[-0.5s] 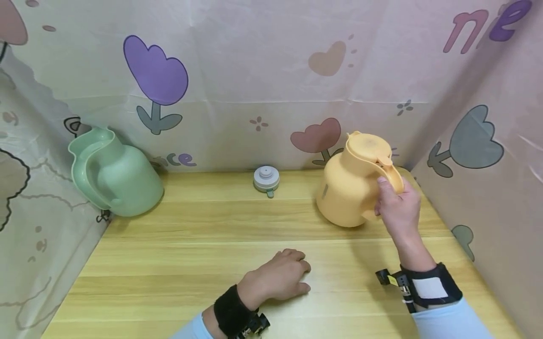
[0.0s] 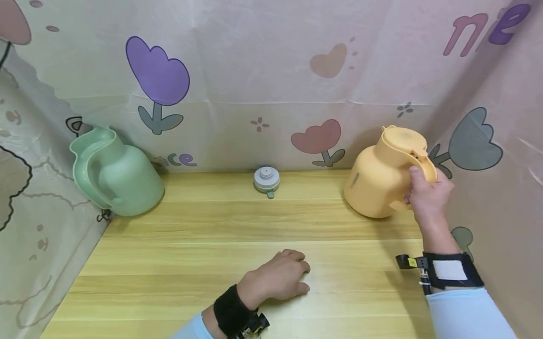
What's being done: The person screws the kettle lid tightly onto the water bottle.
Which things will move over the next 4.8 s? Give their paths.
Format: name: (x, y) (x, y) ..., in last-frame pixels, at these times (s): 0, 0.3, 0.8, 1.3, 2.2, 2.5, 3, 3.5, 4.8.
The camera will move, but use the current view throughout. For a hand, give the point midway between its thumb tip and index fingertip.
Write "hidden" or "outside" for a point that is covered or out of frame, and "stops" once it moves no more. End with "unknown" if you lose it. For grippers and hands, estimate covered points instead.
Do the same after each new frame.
yellow kettle: (384, 174) (397, 171) (401, 169) stops
green kettle: (120, 175) (120, 175) (120, 175) (120, 175) (120, 175) (120, 175) (120, 175) (122, 174) (201, 188)
right hand: (422, 170) (436, 165) (442, 164) (453, 161) (327, 212) (320, 219) (315, 223) (314, 226) (317, 223)

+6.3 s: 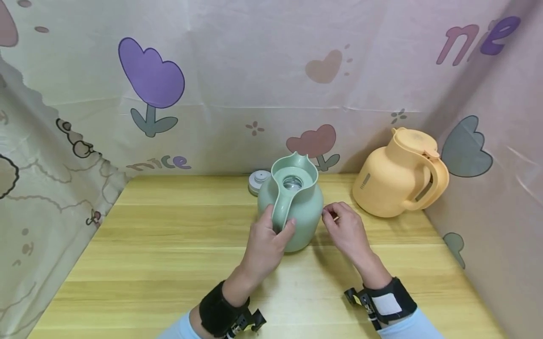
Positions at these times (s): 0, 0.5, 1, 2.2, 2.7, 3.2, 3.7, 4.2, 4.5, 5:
green and white kettle lid: (259, 183) (259, 183) (259, 183) (263, 183) (262, 184) (250, 197) (238, 204) (232, 208) (232, 199) (236, 207)
left hand: (297, 217) (294, 218) (294, 220) (260, 182) (262, 185) (256, 197) (241, 202) (231, 204) (230, 194) (232, 197)
right hand: (329, 214) (335, 210) (337, 209) (336, 210) (336, 211) (336, 212) (337, 211) (338, 210) (339, 210) (332, 215)

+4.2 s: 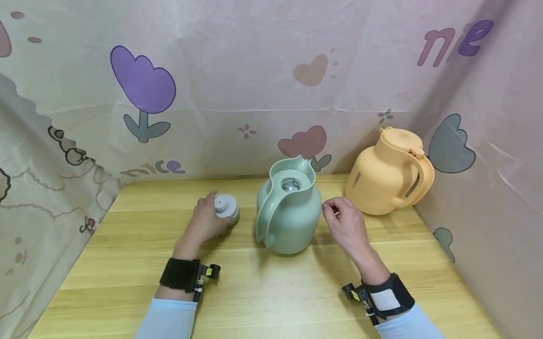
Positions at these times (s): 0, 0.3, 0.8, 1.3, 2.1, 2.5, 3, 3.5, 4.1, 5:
green and white kettle lid: (226, 208) (225, 198) (226, 202) (261, 220) (306, 164) (293, 164) (289, 171) stops
left hand: (225, 205) (223, 196) (225, 197) (255, 217) (268, 204) (279, 211) (279, 215) stops
right hand: (330, 208) (330, 208) (322, 212) (292, 224) (319, 157) (292, 157) (287, 169) stops

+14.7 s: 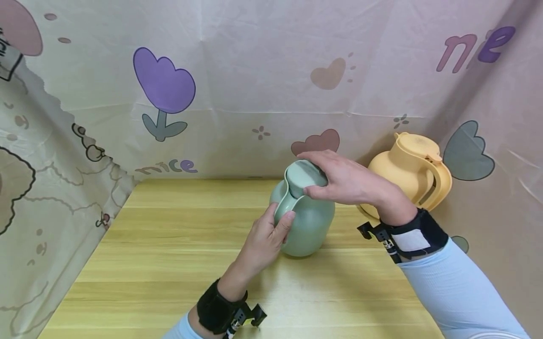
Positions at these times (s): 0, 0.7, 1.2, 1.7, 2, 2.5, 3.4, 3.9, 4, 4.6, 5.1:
green kettle: (302, 211) (302, 211) (302, 211) (303, 211) (303, 211) (302, 211) (302, 212) (302, 211) (302, 211) (306, 211) (312, 201)
green and white kettle lid: (305, 177) (305, 177) (303, 177) (304, 176) (304, 177) (306, 178) (305, 178) (304, 177) (304, 177) (311, 180) (320, 166)
left hand: (296, 220) (296, 219) (295, 220) (296, 220) (296, 219) (296, 219) (297, 215) (294, 218) (293, 217) (306, 231) (300, 240)
right hand: (305, 175) (304, 176) (305, 175) (305, 174) (302, 174) (309, 180) (305, 179) (315, 191) (318, 195) (307, 226) (331, 206)

